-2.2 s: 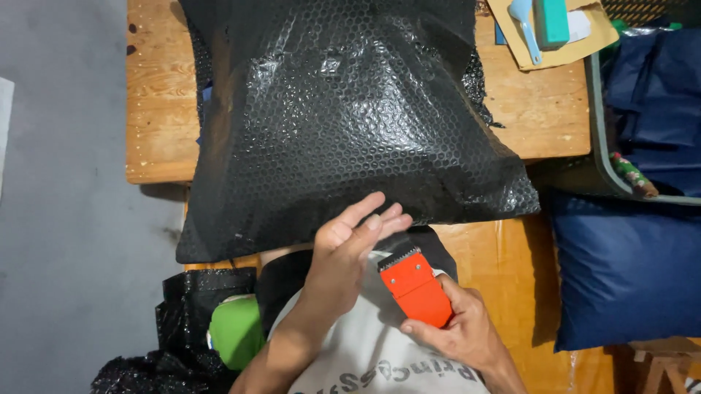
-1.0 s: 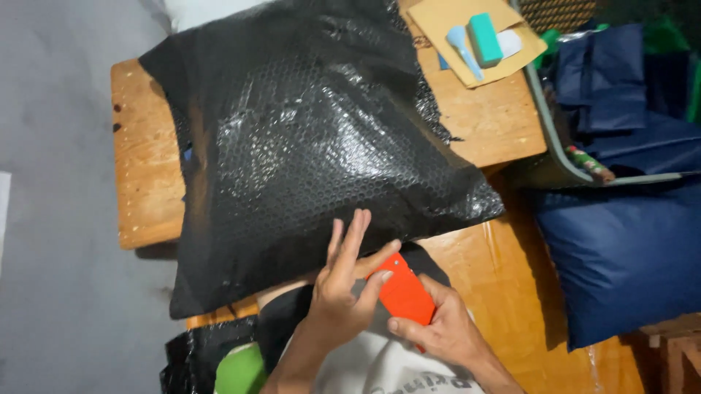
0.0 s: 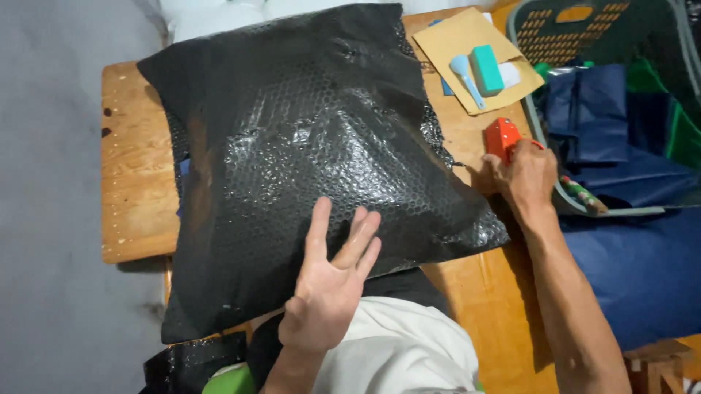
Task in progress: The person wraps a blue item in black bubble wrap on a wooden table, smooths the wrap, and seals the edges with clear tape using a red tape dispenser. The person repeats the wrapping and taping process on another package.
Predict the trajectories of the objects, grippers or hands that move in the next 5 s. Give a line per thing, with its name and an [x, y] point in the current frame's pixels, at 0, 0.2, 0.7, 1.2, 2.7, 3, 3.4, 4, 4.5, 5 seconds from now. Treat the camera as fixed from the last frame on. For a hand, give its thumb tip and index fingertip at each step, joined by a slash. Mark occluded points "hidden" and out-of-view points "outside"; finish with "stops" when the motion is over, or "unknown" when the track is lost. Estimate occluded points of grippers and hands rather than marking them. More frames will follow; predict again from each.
black bubble wrap package: [312, 164] [312, 164] [312, 164] [312, 164] [283, 159] [283, 163] [285, 165] [284, 165] [272, 168] [275, 169]
piece of clear tape: hidden hidden [369, 251] [355, 266] [272, 122] [235, 112] [211, 122] [216, 135] stops
left hand: [295, 301]/[326, 200] [310, 292]/[330, 202] [362, 382]/[326, 241] [366, 385]/[309, 260] [223, 137]/[221, 132] [225, 135]/[221, 125] [221, 130]/[216, 120] [220, 131]/[213, 121] [213, 140]/[200, 126] [220, 144]/[202, 129]
right hand: [485, 158]/[516, 152] [459, 182]/[455, 170] [375, 257]/[368, 242] [367, 272]/[369, 261] [278, 115]/[292, 89] [243, 113]/[256, 77] [220, 122]/[231, 93] [225, 127]/[233, 95] [225, 132]/[239, 99] [228, 136]/[220, 77]

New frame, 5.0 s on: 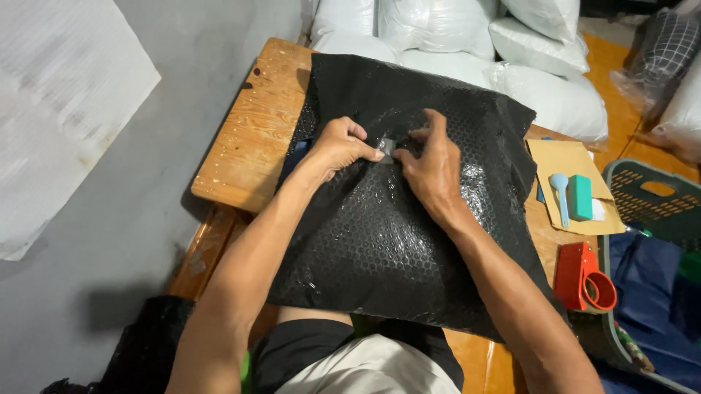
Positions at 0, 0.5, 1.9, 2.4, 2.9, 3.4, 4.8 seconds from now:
black bubble wrap package: [400, 197] [401, 195] [400, 196] [402, 195] [426, 200] [455, 213] [449, 202]
left hand: [379, 157]/[363, 136] [377, 161]/[359, 143] [369, 149]/[359, 142] [407, 177]/[400, 148] [420, 200]/[400, 154] [471, 198]/[434, 153] [528, 214]/[531, 201]
right hand: [397, 155]/[425, 111] [385, 155]/[420, 109] [381, 162]/[416, 120] [411, 134]/[415, 122] [429, 189]/[445, 156] [535, 183]/[524, 177] [531, 214]/[533, 212]

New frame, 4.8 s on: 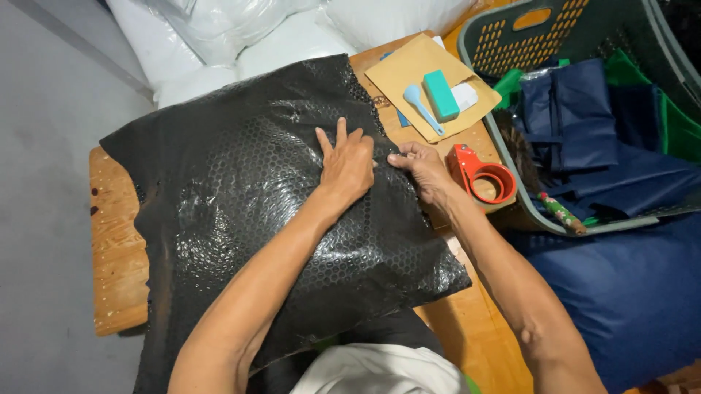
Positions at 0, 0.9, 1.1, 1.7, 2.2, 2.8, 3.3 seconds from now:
red tape dispenser: [480, 176] [479, 175] [478, 199] [465, 332] [443, 345] [434, 376] [432, 367]
black bubble wrap package: [279, 213] [257, 237] [254, 242] stops
piece of clear tape: hidden hidden hidden [434, 292] [424, 296] [412, 333] [405, 329]
left hand: [372, 166]/[367, 151] [368, 210]/[345, 178] [368, 210]/[346, 177] [376, 288]/[408, 250] [414, 298]/[408, 263] [401, 323]/[397, 276] [331, 319]/[375, 267]
right hand: [387, 157]/[394, 150] [462, 190]/[484, 188] [476, 205]/[489, 211] [485, 359]/[467, 322] [450, 362]/[443, 345] outside outside/[433, 389]

